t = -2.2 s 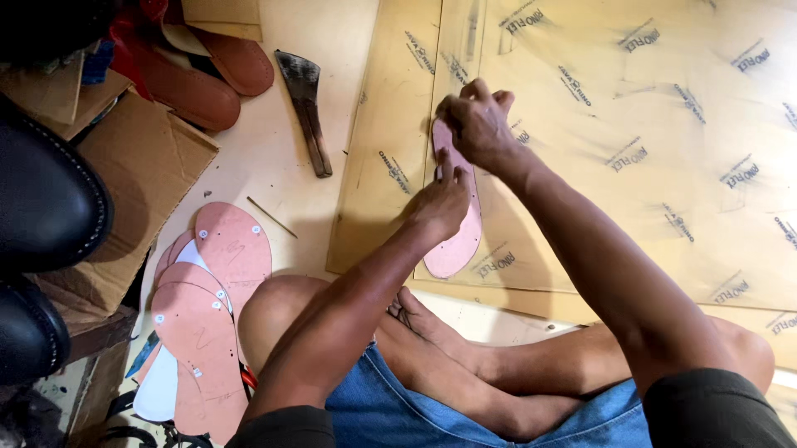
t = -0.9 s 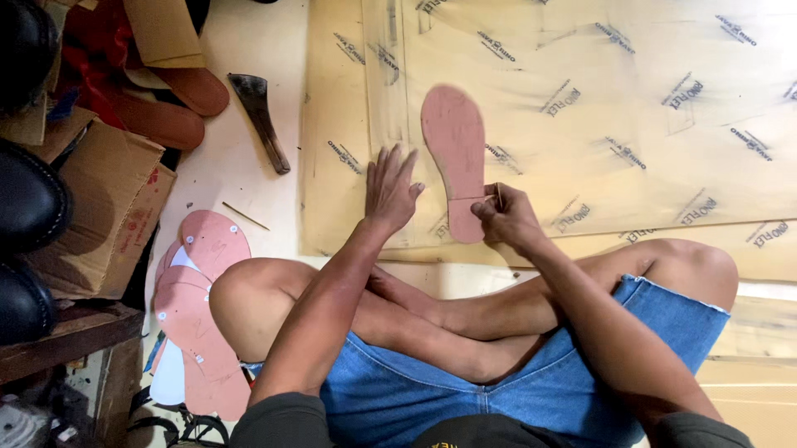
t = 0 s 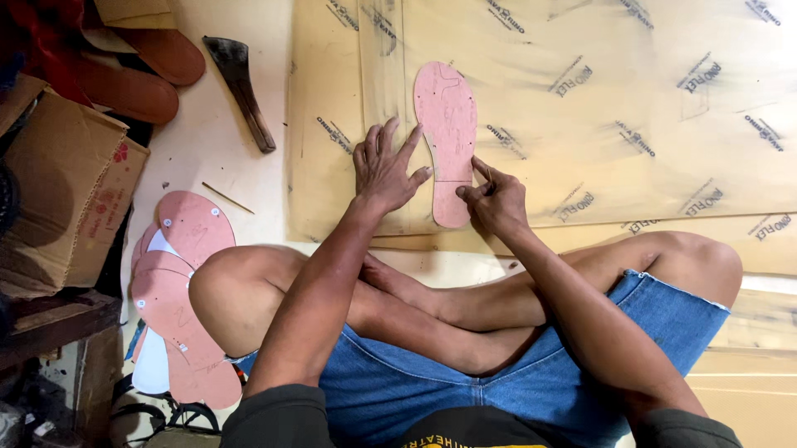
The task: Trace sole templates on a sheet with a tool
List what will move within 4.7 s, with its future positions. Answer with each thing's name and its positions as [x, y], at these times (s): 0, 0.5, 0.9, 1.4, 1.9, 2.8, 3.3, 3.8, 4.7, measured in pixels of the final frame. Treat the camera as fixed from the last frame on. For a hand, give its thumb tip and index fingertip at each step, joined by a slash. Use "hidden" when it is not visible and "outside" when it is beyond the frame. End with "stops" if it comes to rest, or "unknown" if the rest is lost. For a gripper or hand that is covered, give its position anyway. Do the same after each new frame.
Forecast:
left hand: [428, 169]/[419, 130] [433, 172]/[420, 129] [432, 172]/[420, 129] [440, 185]/[419, 130] [485, 206]/[489, 180] [434, 187]/[448, 118] [450, 192]/[451, 117] [449, 189]/[449, 118] [443, 183]/[448, 142]
right hand: [459, 191]/[474, 161] [460, 192]/[475, 160] [459, 194]/[475, 160] [459, 193]/[473, 162] [491, 143]/[479, 140] [424, 54]/[420, 69] [476, 210]/[473, 214] [440, 199]/[444, 202] [433, 73]/[421, 69]

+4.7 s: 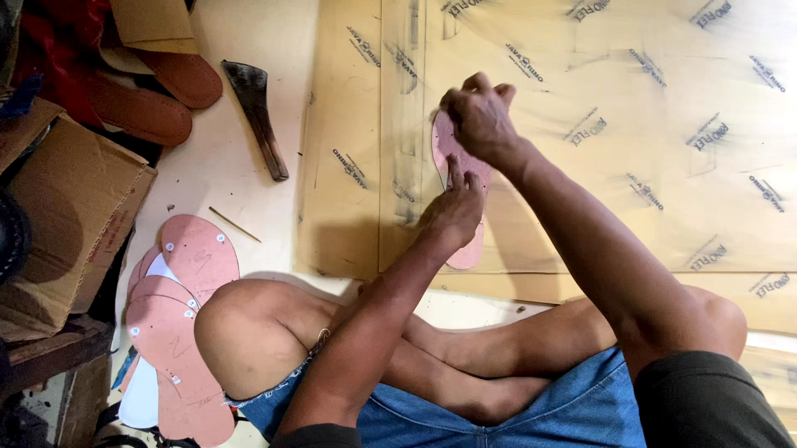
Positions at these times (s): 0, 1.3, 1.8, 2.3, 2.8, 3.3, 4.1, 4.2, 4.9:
pink sole template: [471, 172] [599, 177] [502, 199] [469, 187] stops
large yellow printed sheet: [654, 109] [713, 119] [674, 136] [639, 133] stops
left hand: [460, 220]/[467, 180] [403, 199]/[386, 204] [351, 214]/[328, 169] [443, 202]/[450, 170] [441, 202]/[451, 169] [443, 204]/[452, 172] [445, 206]/[450, 173] [445, 206]/[450, 174] [451, 225]/[451, 173]
right hand: [456, 112]/[445, 107] [694, 167]/[650, 166] [516, 229]/[530, 198] [479, 213]/[496, 187] stops

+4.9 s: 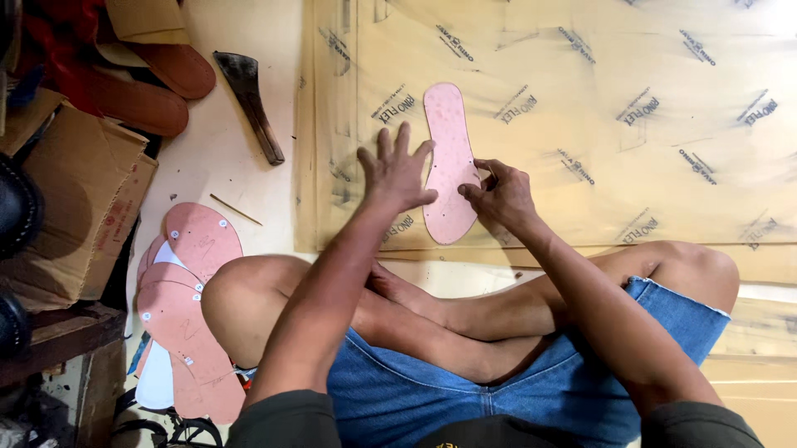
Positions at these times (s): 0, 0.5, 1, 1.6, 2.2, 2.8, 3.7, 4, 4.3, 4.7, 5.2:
pink sole template: [450, 162] [451, 147] [459, 165] [456, 161] [455, 161] [456, 150] [448, 150] [451, 170] [535, 168] [504, 166] [503, 161]
thin tracing pen: hidden hidden [426, 95] hidden hidden [463, 108] [533, 177] [559, 203] [579, 181] hidden hidden
left hand: [434, 194]/[431, 144] [480, 215]/[478, 202] [443, 195]/[451, 133] [447, 195]/[452, 124] [445, 194]/[450, 127] [455, 214]/[451, 156] [493, 208]/[478, 182] [447, 175]/[415, 142] [522, 166]/[519, 169] [474, 186]/[470, 155] [483, 187]/[475, 150]
right hand: [463, 188]/[477, 162] [441, 170]/[437, 175] [428, 74]/[427, 90] [473, 235]/[470, 241] [437, 240]/[445, 243] [462, 90]/[464, 100] [504, 137]/[494, 150] [542, 199]/[535, 214] [549, 185]/[548, 193] [506, 206]/[529, 179] [510, 203]/[523, 175]

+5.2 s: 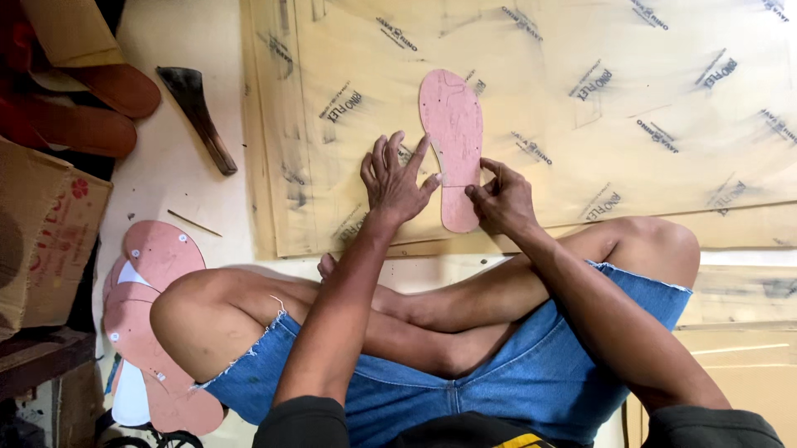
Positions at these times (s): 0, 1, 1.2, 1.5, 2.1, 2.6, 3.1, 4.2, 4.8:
left hand: [438, 178]/[427, 140] [436, 176]/[428, 141] [441, 180]/[429, 141] [441, 179]/[429, 141] [464, 170]/[464, 164] [497, 206]/[497, 198] [443, 183]/[455, 123] [464, 206]/[459, 132] [464, 208]/[453, 144]
right hand: [468, 191]/[479, 161] [470, 190]/[481, 160] [470, 190]/[480, 162] [470, 191]/[480, 159] [533, 133]/[517, 141] [446, 192]/[452, 197] [445, 56]/[437, 65] [456, 233]/[457, 237] [472, 86]/[467, 92]

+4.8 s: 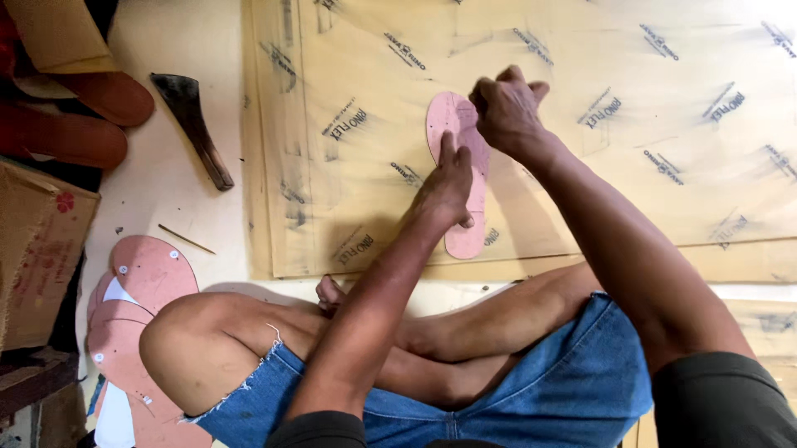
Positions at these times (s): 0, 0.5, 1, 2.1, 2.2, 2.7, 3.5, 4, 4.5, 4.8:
pink sole template: [473, 172] [449, 146] [465, 176] [612, 179] [583, 206] [520, 174] [495, 177] stops
thin tracing pen: hidden hidden hidden [667, 203] [661, 179] hidden hidden hidden hidden hidden
left hand: [470, 228]/[462, 161] [481, 241]/[482, 192] [425, 239]/[422, 245] [245, 190]/[233, 187] [245, 192]/[233, 187] [475, 200]/[460, 174] [476, 182]/[474, 148] stops
right hand: [483, 103]/[477, 108] [449, 179]/[456, 179] [483, 213]/[502, 200] [613, 177]/[610, 155] [616, 162]/[599, 152] [539, 153]/[551, 124] [520, 204]/[523, 175] stops

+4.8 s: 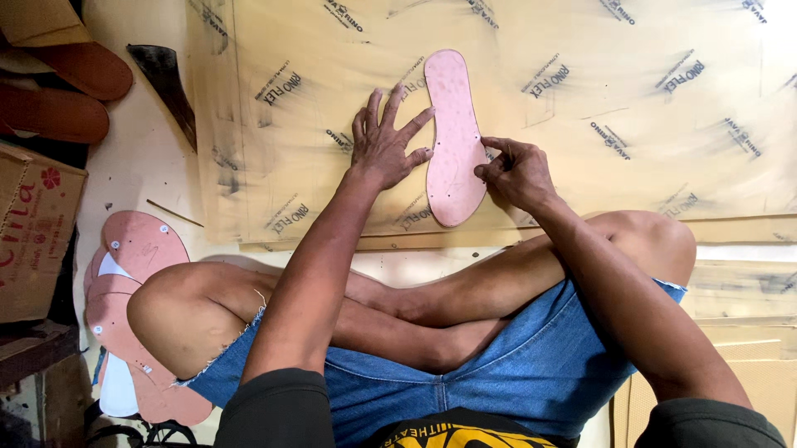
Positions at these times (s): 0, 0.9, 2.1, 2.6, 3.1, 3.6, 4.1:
pink sole template: [455, 138] [455, 121] [461, 142] [461, 143] [462, 138] [470, 163] [430, 135]
thin tracing pen: hidden hidden hidden hidden [474, 100] [428, 98] hidden
left hand: [430, 150]/[433, 110] [492, 186]/[489, 161] [454, 176]/[454, 101] [453, 182]/[455, 102] [447, 172]/[453, 130] [462, 189]/[457, 134] [454, 190]/[439, 156]
right hand: [477, 172]/[483, 141] [466, 141]/[458, 140] [472, 229]/[473, 234] [451, 224]/[449, 223] [476, 84]/[480, 96] [431, 90]/[433, 88] [542, 160]/[529, 176]

